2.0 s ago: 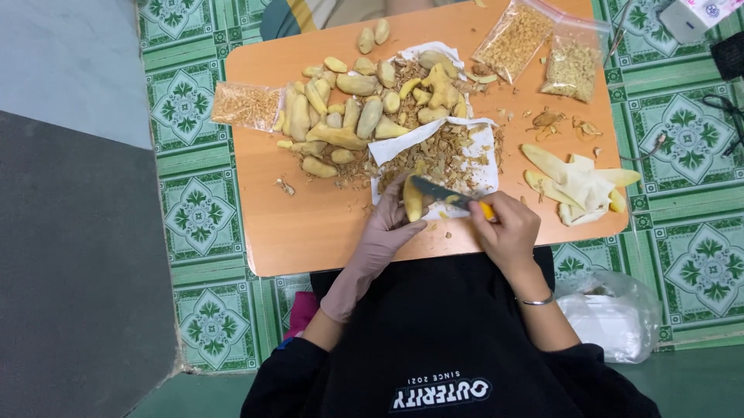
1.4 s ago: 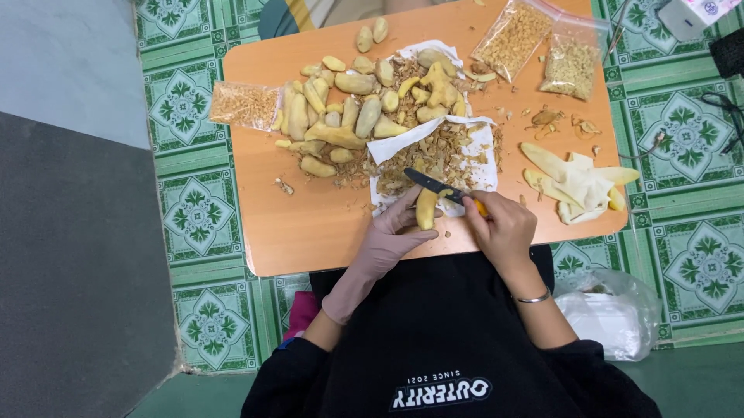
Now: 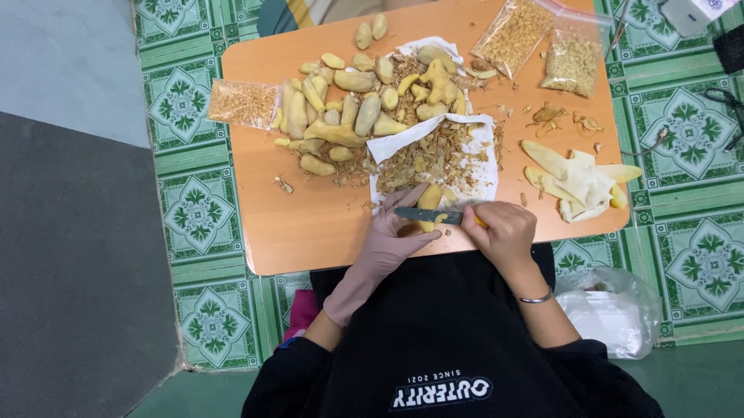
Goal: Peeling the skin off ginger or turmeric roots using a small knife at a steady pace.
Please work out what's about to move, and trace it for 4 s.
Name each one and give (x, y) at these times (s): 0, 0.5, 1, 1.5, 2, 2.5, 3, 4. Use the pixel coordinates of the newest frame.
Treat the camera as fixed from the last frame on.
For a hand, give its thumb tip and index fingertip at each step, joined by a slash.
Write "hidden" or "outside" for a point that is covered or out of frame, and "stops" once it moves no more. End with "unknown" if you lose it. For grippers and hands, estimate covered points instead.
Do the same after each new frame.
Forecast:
small knife with yellow handle: (449, 217) (447, 222) (472, 184) (447, 207) (456, 195) (462, 216) (459, 217) (462, 211)
small curved ginger piece: (429, 207) (429, 206) (425, 200) (425, 197) (423, 204) (416, 189) stops
left hand: (442, 237)/(424, 185) (444, 242)/(428, 187) (436, 234)/(424, 176) (427, 221)/(420, 177) (426, 225)/(419, 184) (422, 214)/(420, 187) (424, 218)/(420, 189) (427, 221)/(413, 171)
right hand: (466, 202)/(477, 224) (466, 203)/(483, 229) (485, 187)/(489, 201) (465, 196)/(471, 207) (473, 191)/(478, 203) (472, 220)/(475, 207) (464, 227)/(478, 214) (468, 220)/(483, 209)

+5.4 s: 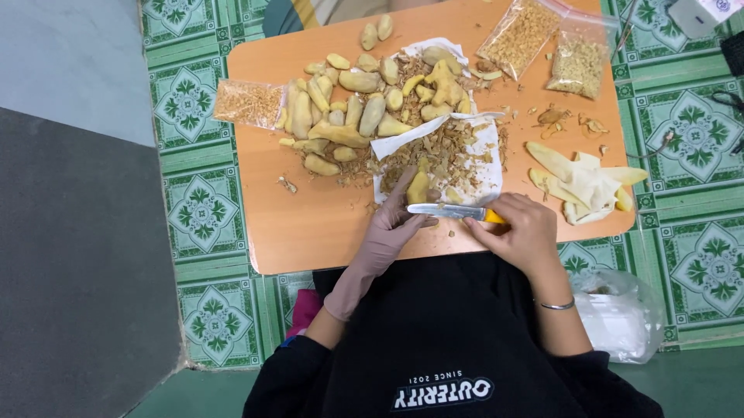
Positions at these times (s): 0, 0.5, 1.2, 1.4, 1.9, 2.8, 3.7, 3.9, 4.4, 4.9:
small knife with yellow handle: (465, 212) (470, 205) (482, 190) (488, 192) (466, 220) (465, 220) (468, 214) (471, 217) stops
left hand: (423, 215)/(412, 164) (426, 218)/(417, 168) (430, 220)/(415, 166) (432, 223)/(412, 166) (440, 227)/(422, 165) (436, 228)/(425, 170) (426, 215)/(417, 164) (426, 218)/(418, 166) (432, 225)/(425, 172) (432, 220)/(423, 167)
right hand: (469, 219)/(487, 214) (474, 215)/(489, 210) (486, 199)/(499, 206) (486, 203)/(498, 214) (470, 226)/(493, 226) (467, 228)/(492, 225) (471, 221)/(494, 218) (473, 224)/(496, 220) (478, 223)/(500, 220) (477, 225)/(502, 223)

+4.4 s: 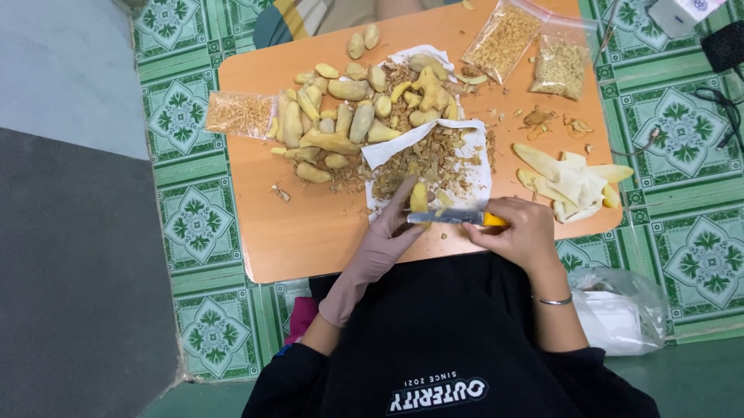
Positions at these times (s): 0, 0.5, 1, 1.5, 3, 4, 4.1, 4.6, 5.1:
small knife with yellow handle: (464, 217) (464, 220) (467, 212) (477, 192) (465, 215) (485, 196) (494, 206) (483, 209) (493, 215)
right hand: (469, 225)/(490, 222) (467, 227)/(492, 225) (470, 220)/(491, 217) (483, 204)/(496, 204) (467, 222)/(488, 218) (494, 210)/(514, 201) (503, 227)/(523, 217) (511, 231)/(513, 227) (513, 230)/(538, 235)

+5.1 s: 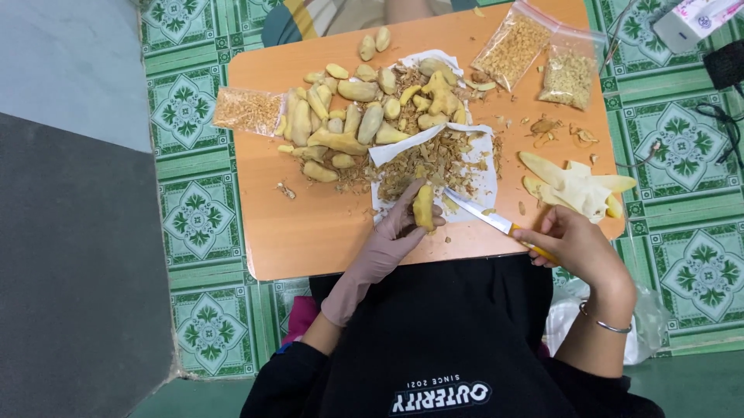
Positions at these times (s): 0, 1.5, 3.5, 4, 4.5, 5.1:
small knife with yellow handle: (498, 221) (519, 222) (503, 201) (518, 206) (562, 215) (563, 211)
right hand: (517, 236)/(542, 242) (544, 241)/(573, 245) (532, 223)/(533, 212) (546, 231)/(546, 212) (572, 241)/(574, 220) (590, 247)/(595, 226)

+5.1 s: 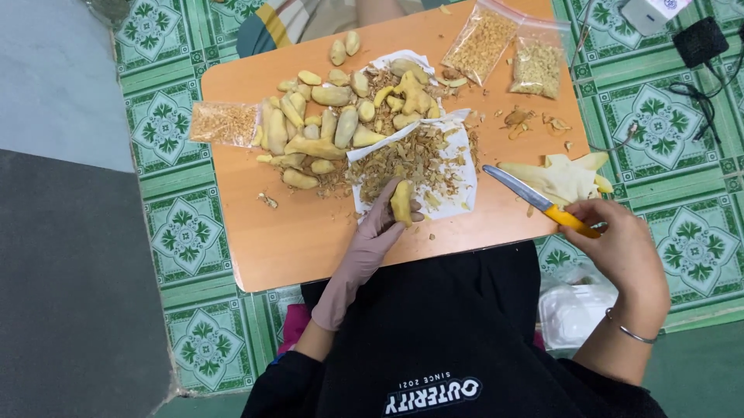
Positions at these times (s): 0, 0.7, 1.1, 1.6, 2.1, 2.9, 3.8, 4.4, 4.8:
small knife with yellow handle: (539, 202) (493, 197) (513, 175) (554, 162) (547, 163) (537, 163) (536, 162) (486, 171) (430, 212)
small curved ginger piece: (401, 202) (399, 204) (395, 205) (276, 173) (291, 157) (315, 130) stops
knobby branched ginger root: (413, 94) (413, 94) (413, 94) (413, 94) (413, 94) (413, 94) (421, 95) (390, 203) (389, 195)
stained cream rubber glove: (565, 179) (561, 179) (565, 177) (550, 187) stops
left hand: (404, 230)/(399, 179) (403, 229)/(398, 180) (401, 232)/(393, 181) (293, 199)/(263, 149) (331, 136)/(330, 106) (329, 108)/(339, 88) (395, 90)/(415, 73) (396, 210)/(392, 177) (402, 224)/(384, 173)
right hand: (567, 236)/(571, 214) (517, 213)/(517, 201) (536, 202)/(534, 186) (540, 182)/(549, 180) (542, 183)/(551, 182) (537, 184)/(544, 181) (536, 183)/(543, 177) (498, 193)/(501, 183) (445, 221)/(455, 213)

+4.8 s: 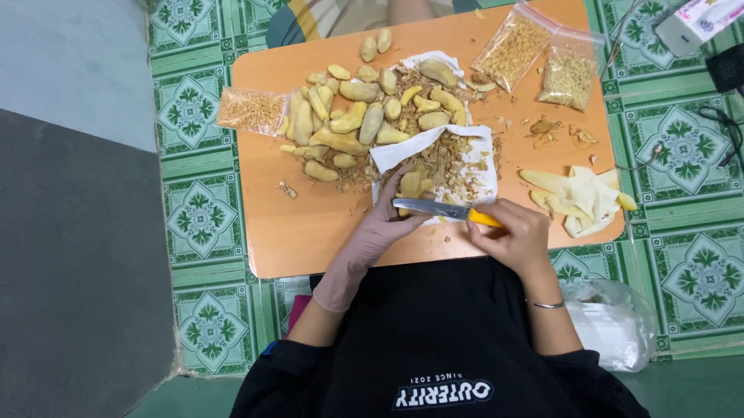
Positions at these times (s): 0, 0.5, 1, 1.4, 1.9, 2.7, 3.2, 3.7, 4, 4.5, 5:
small knife with yellow handle: (453, 211) (453, 212) (454, 213) (455, 214) (455, 215) (456, 212) (459, 211) (461, 210) (460, 213) (459, 212) (481, 193)
knobby branched ginger root: (413, 190) (412, 195) (410, 194) (411, 192) (412, 196) (409, 202) stops
left hand: (425, 221)/(410, 168) (418, 215)/(405, 170) (421, 215)/(405, 171) (426, 219)/(406, 170) (422, 217)/(400, 169) (423, 214)/(407, 180) (424, 210)/(412, 186) (424, 215)/(410, 174) (422, 212)/(413, 181) (423, 209)/(412, 186) (417, 210)/(409, 177)
right hand: (468, 221)/(478, 213) (467, 221)/(480, 214) (468, 219)/(482, 212) (468, 222)/(481, 214) (470, 222)/(483, 215) (472, 220)/(485, 213) (475, 219)/(488, 211) (478, 219)/(490, 212) (473, 221)/(487, 214) (474, 220)/(487, 214) (491, 207)/(496, 202)

